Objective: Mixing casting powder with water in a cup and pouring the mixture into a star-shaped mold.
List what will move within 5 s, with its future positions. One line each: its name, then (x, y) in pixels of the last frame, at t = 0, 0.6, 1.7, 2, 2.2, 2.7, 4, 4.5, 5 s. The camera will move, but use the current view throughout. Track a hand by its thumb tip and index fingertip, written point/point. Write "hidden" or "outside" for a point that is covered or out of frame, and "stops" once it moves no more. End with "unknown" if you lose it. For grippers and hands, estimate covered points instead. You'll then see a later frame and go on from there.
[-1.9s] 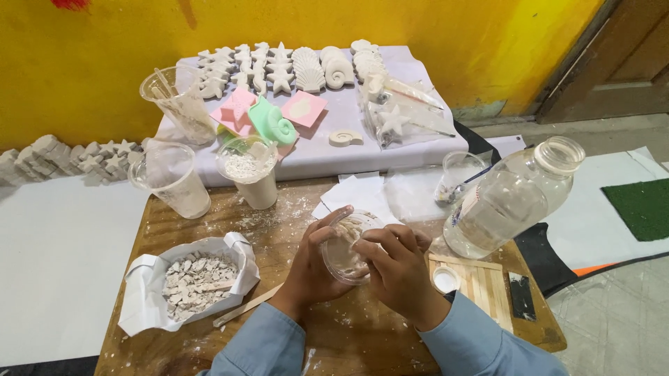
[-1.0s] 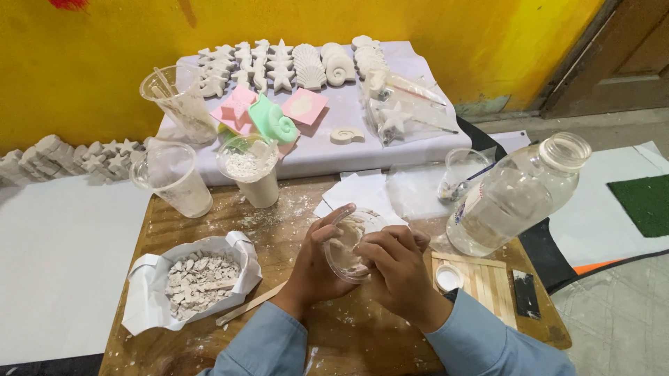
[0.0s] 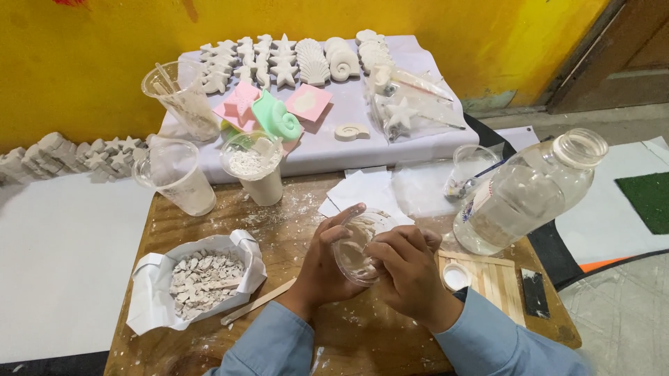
plastic spoon: (370, 257) (362, 243) (370, 260) (375, 246) (370, 248) (376, 258) (374, 254) (376, 259) (369, 245)

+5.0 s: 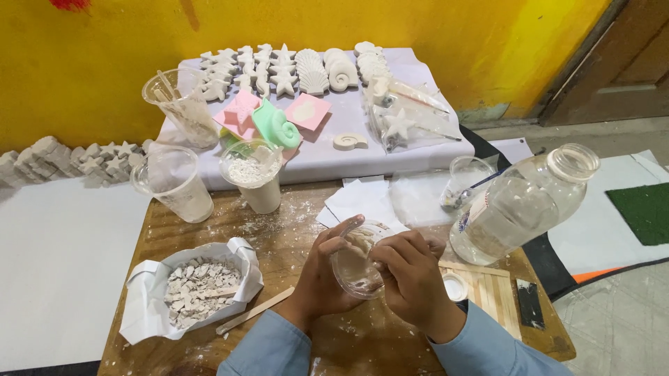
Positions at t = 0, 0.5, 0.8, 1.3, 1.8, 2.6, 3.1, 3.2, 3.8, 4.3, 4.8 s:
plastic spoon: (367, 254) (371, 246) (368, 246) (367, 260) (367, 246) (367, 269) (367, 250) (367, 268) (367, 270) (366, 247) (386, 261)
left hand: (381, 283)/(350, 247) (382, 283)/(351, 246) (382, 286)/(350, 245) (382, 285)/(350, 244) (382, 285)/(349, 242) (378, 280)/(350, 245) (382, 282)/(349, 244) (382, 283)/(350, 245) (380, 281)/(349, 246) (381, 285)/(349, 243) (375, 286)/(337, 254)
right hand: (385, 258)/(374, 262) (388, 253)/(376, 255) (389, 253)/(375, 256) (384, 258)/(370, 262) (383, 256)/(373, 257) (377, 263)/(367, 264) (380, 257)/(372, 261) (377, 262)/(367, 264) (380, 262)/(366, 264) (380, 256)/(369, 258) (438, 268)/(420, 274)

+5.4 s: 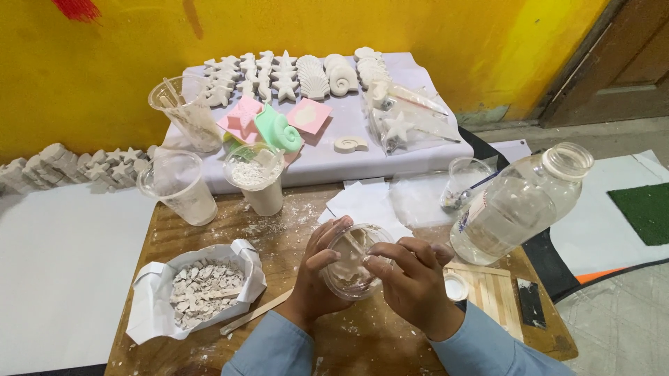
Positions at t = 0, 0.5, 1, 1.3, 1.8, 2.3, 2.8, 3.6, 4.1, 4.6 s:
clear plastic cup of plaster mixture: (355, 262) (352, 254) (318, 228) (311, 230) (317, 233) (315, 232) (313, 232) (303, 220) (316, 233) (334, 242)
plastic spoon: (362, 251) (363, 262) (339, 224) (335, 220) (340, 225) (334, 228) (333, 226) (325, 205) (337, 225) (349, 244)
pink star-shaped mold: (243, 117) (243, 117) (243, 117) (243, 117) (238, 121) (245, 100) (260, 69) (383, 182) (357, 331) (364, 312)
left hand: (372, 280)/(338, 260) (370, 276)/(335, 252) (349, 242)/(293, 224) (343, 242)/(293, 228) (348, 246)/(299, 233) (344, 244)/(297, 233) (344, 244)/(296, 234) (333, 230)/(283, 229) (346, 246)/(296, 236) (362, 258)/(314, 246)
right hand: (386, 255)/(371, 266) (378, 259)/(367, 270) (395, 187)/(400, 164) (292, 85)/(287, 82) (243, 131)/(230, 112) (250, 107)/(248, 84) (257, 62)/(269, 56) (404, 181)/(389, 171) (357, 305)/(341, 295) (394, 260)/(396, 223)

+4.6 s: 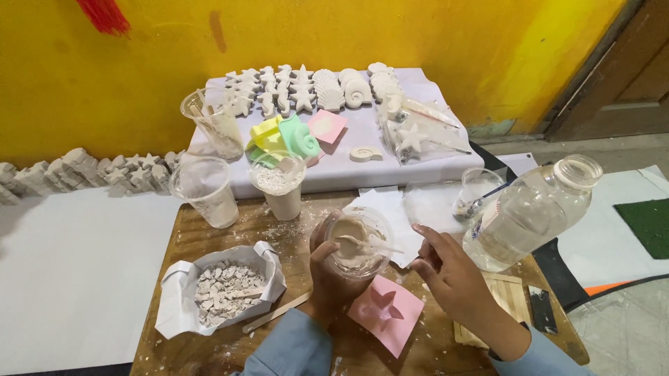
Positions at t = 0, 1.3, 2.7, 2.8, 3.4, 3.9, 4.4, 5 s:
clear plastic cup of plaster mixture: (356, 243) (375, 255) (361, 236) (360, 238) (349, 236) (348, 235) (349, 235) (359, 241)
plastic spoon: (371, 245) (378, 252) (385, 238) (385, 238) (435, 272) (427, 293) (416, 308) (432, 273)
left hand: (382, 259)/(339, 246) (395, 281)/(361, 254) (375, 254)/(350, 227) (376, 256)/(348, 227) (369, 253)/(332, 222) (371, 254)/(330, 225) (374, 257)/(331, 227) (379, 261)/(343, 240)
right hand: (414, 261)/(413, 227) (395, 263)/(390, 266) (429, 223)/(419, 229) (432, 221)/(423, 228) (496, 253)/(489, 257) (490, 292)/(473, 295) (463, 324)/(450, 317) (513, 278)/(496, 279)

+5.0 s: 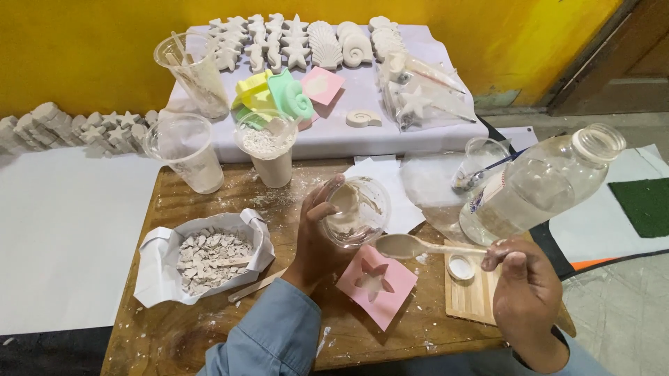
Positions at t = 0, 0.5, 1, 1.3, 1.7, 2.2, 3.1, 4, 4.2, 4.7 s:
clear plastic cup of plaster mixture: (354, 212) (362, 219) (364, 215) (362, 216) (354, 208) (352, 207) (360, 214) (367, 217) (363, 214) (350, 205)
plastic spoon: (431, 248) (371, 227) (385, 217) (407, 221) (428, 255) (422, 275) (426, 241) (388, 220) (407, 229) (420, 270)
left hand: (375, 233)/(337, 210) (378, 231)/(352, 219) (379, 232)/(356, 202) (382, 237)/(348, 205) (374, 232)/(336, 197) (371, 231)/(334, 198) (370, 230)/(343, 210) (378, 234)/(359, 209) (376, 237)/(349, 207) (369, 226)/(332, 196)
right hand: (517, 257)/(498, 256) (385, 233)/(377, 232) (437, 210)/(427, 210) (476, 211)/(465, 213) (499, 240)/(484, 245) (498, 303)/(478, 293) (505, 264)/(488, 256) (441, 216)/(428, 215) (471, 222)/(460, 223) (493, 285)/(469, 281)

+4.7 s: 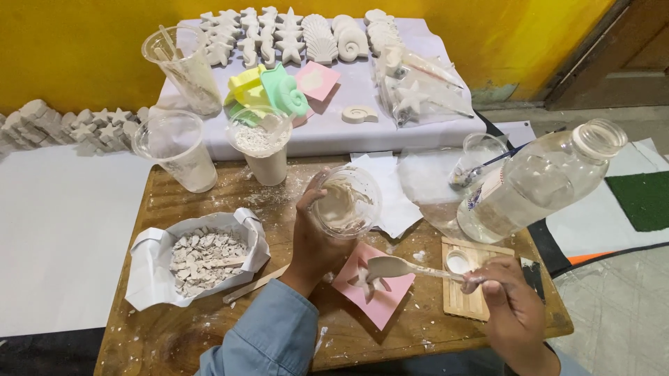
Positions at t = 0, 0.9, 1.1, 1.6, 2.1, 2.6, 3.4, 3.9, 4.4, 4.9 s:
clear plastic cup of plaster mixture: (346, 204) (355, 210) (362, 219) (361, 219) (366, 222) (368, 219) (345, 202) (344, 201) (358, 217) (364, 222)
plastic spoon: (417, 269) (421, 242) (381, 214) (367, 230) (365, 228) (383, 220) (415, 271) (410, 284) (399, 227) (359, 234)
left hand: (366, 225)/(327, 195) (372, 235)/(337, 206) (373, 232)/(346, 212) (377, 242)/(349, 214) (379, 251)/(355, 217) (383, 249)/(356, 214) (362, 228)/(327, 195) (360, 228)/(325, 194) (375, 239)/(340, 213) (382, 247)/(349, 213)
right hand: (491, 284)/(467, 280) (500, 276)/(483, 263) (407, 232)/(397, 228) (382, 237)/(376, 233) (377, 252)/(372, 243) (422, 220)/(403, 220) (486, 276)/(461, 275) (470, 312)/(453, 298) (471, 253)/(454, 244) (374, 246)/(368, 246)

